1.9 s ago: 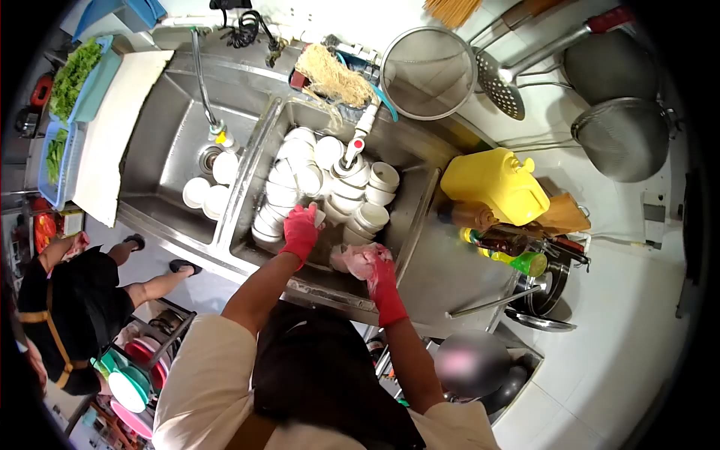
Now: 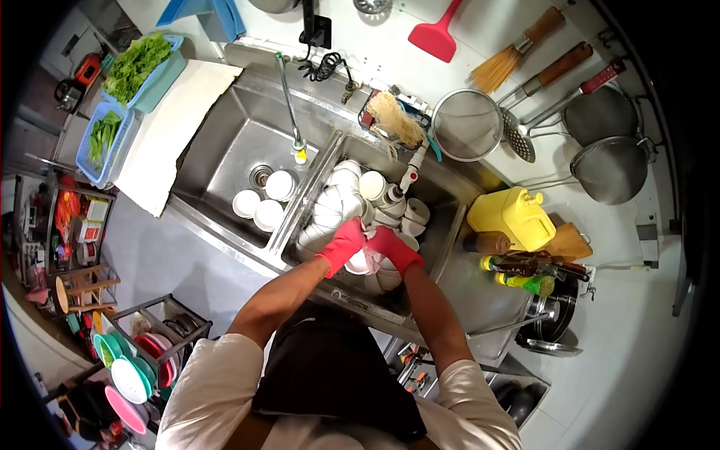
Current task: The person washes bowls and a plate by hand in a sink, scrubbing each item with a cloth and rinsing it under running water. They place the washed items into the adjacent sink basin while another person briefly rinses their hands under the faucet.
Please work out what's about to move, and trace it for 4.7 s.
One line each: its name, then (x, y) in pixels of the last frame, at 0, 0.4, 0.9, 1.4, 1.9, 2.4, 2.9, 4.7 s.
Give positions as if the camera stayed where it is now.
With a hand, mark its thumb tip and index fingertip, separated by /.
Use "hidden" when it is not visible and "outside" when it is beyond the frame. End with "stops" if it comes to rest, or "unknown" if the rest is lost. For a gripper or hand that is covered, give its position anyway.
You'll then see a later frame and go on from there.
pink dishcloth: (369, 247) (364, 256) (371, 246) (376, 244) (373, 232) (368, 243) (363, 232) (381, 236)
small white bowl: (360, 259) (367, 236) (366, 228) (369, 225) (362, 231) (358, 233) (289, 195) (280, 184)
left hand: (363, 232)/(359, 231) (352, 239)/(360, 233) (357, 227)/(357, 216) (356, 223)/(356, 207) (360, 237)/(366, 234) (359, 234)/(365, 237) (269, 188)/(263, 186) (363, 227)/(367, 226)
right hand: (364, 240)/(367, 237) (374, 243)/(372, 245) (369, 240)/(369, 239) (375, 240)/(374, 239) (372, 231)/(374, 223) (377, 241)/(363, 237) (379, 234)/(374, 225) (378, 242)/(383, 232)

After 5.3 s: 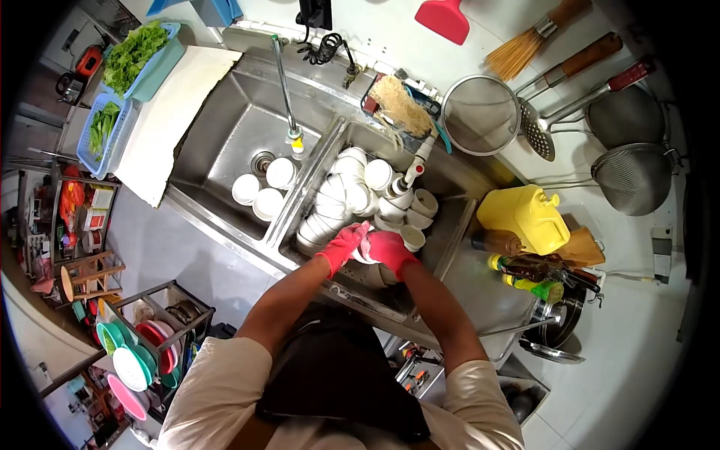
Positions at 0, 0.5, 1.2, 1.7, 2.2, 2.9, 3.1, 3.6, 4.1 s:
pink dishcloth: (366, 244) (374, 227) (382, 235) (383, 235) (379, 241) (390, 230) (378, 231) (378, 233) (368, 257)
left hand: (365, 223)/(367, 230) (374, 229)/(381, 227) (372, 221)/(375, 221) (370, 228)/(373, 218) (365, 220)/(373, 211) (367, 233)/(368, 225) (375, 230)/(381, 226) stops
right hand: (367, 243)/(371, 241) (365, 232)/(374, 228) (391, 226)/(392, 224) (387, 239)/(393, 234) (394, 233)/(394, 229) (393, 231)/(397, 229) (375, 240)/(389, 218) (373, 237)/(384, 219) (370, 246)/(376, 230)

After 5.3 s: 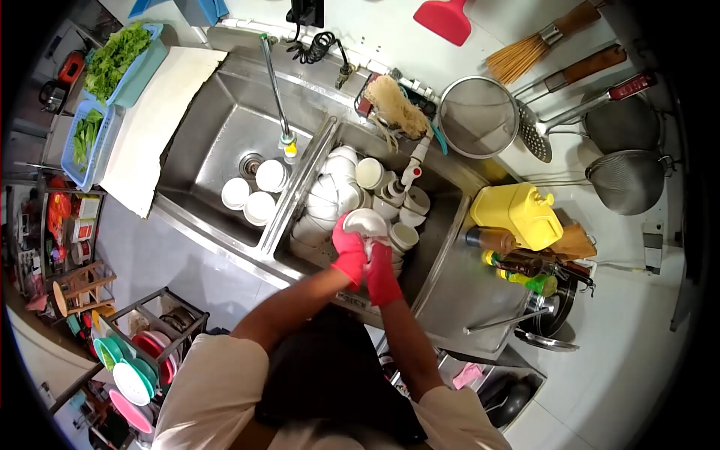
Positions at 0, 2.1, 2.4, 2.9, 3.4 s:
pink dishcloth: (375, 244) (373, 257) (400, 258) (405, 268) (406, 254)
small white bowl: (366, 226) (270, 174) stops
left hand: (351, 227)/(351, 212) (271, 188)/(269, 187) (268, 173)/(263, 172) (378, 237)/(373, 237) (361, 224)/(354, 207)
right hand: (363, 253)/(368, 248) (381, 248)/(377, 243) (404, 252)/(402, 247) (409, 261)/(406, 257) (408, 250)/(405, 244)

